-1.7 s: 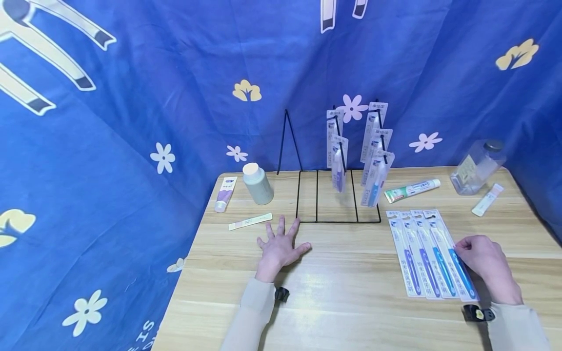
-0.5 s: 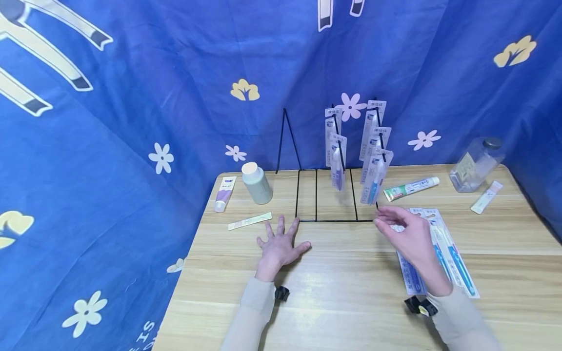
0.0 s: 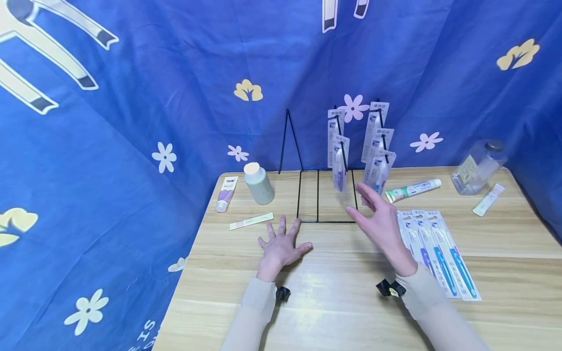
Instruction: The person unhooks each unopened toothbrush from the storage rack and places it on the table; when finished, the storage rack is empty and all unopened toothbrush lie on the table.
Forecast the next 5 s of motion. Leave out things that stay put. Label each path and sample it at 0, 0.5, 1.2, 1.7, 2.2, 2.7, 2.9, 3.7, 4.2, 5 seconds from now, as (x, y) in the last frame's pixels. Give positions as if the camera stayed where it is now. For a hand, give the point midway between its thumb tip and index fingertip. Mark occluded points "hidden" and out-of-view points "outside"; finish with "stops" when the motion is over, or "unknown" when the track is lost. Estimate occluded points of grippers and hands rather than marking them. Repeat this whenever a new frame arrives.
packaged purple toothbrush: (340, 165) (340, 165) (338, 162) (337, 167) (341, 175) (356, 190) (365, 196) (460, 230) (476, 249) (467, 253)
right hand: (339, 196) (332, 179) (326, 166) (326, 172) (331, 180) (346, 195) (355, 200) (453, 224) (466, 235) (458, 240)

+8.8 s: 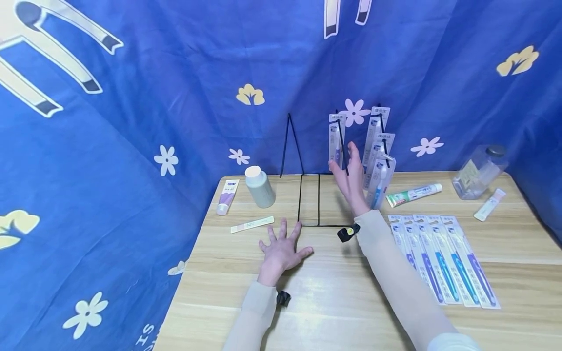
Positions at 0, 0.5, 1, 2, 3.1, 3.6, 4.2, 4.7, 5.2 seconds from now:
packaged purple toothbrush: (336, 142) (336, 142) (334, 143) (340, 155) (340, 179) (346, 201) (385, 239) (439, 243) (491, 252)
right hand: (327, 150) (325, 144) (325, 145) (331, 158) (330, 181) (335, 204) (378, 238) (435, 235) (487, 241)

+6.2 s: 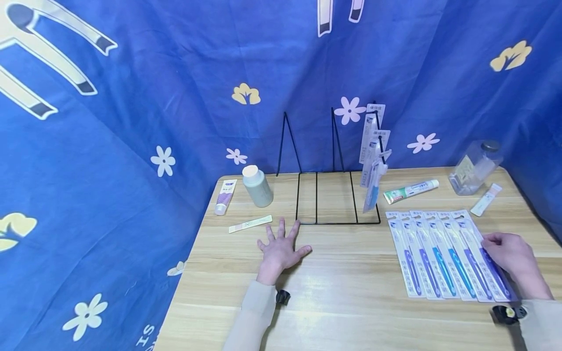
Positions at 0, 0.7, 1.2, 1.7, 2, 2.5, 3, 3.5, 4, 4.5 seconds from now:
packaged blue toothbrush: (375, 183) (375, 183) (375, 183) (375, 183) (375, 183) (375, 183) (374, 181) (379, 180) (410, 185) (470, 203)
right hand: (477, 241) (470, 244) (467, 235) (416, 206) (390, 195) (367, 179) (360, 178) (365, 179) (398, 183) (461, 195)

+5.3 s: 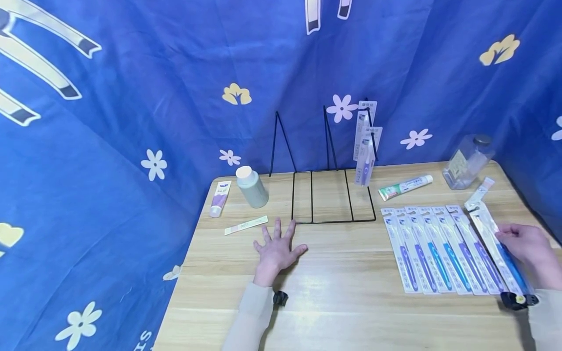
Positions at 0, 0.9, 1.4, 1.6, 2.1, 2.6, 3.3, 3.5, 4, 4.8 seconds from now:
packaged purple toothbrush: (367, 156) (367, 156) (367, 156) (367, 156) (367, 156) (367, 156) (367, 156) (367, 156) (367, 157) (393, 167)
right hand: (490, 234) (491, 245) (494, 247) (496, 245) (467, 218) (409, 197) (358, 165) (351, 161) (347, 156) (375, 164)

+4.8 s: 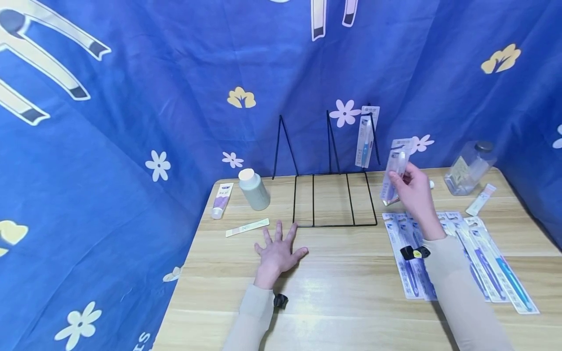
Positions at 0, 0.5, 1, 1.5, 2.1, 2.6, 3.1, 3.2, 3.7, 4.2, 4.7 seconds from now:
packaged purple toothbrush: (396, 172) (449, 204) (511, 235) (515, 254) (511, 256) (511, 256) (516, 261) stops
right hand: (378, 169) (437, 191) (501, 222) (505, 246) (503, 250) (503, 251) unknown

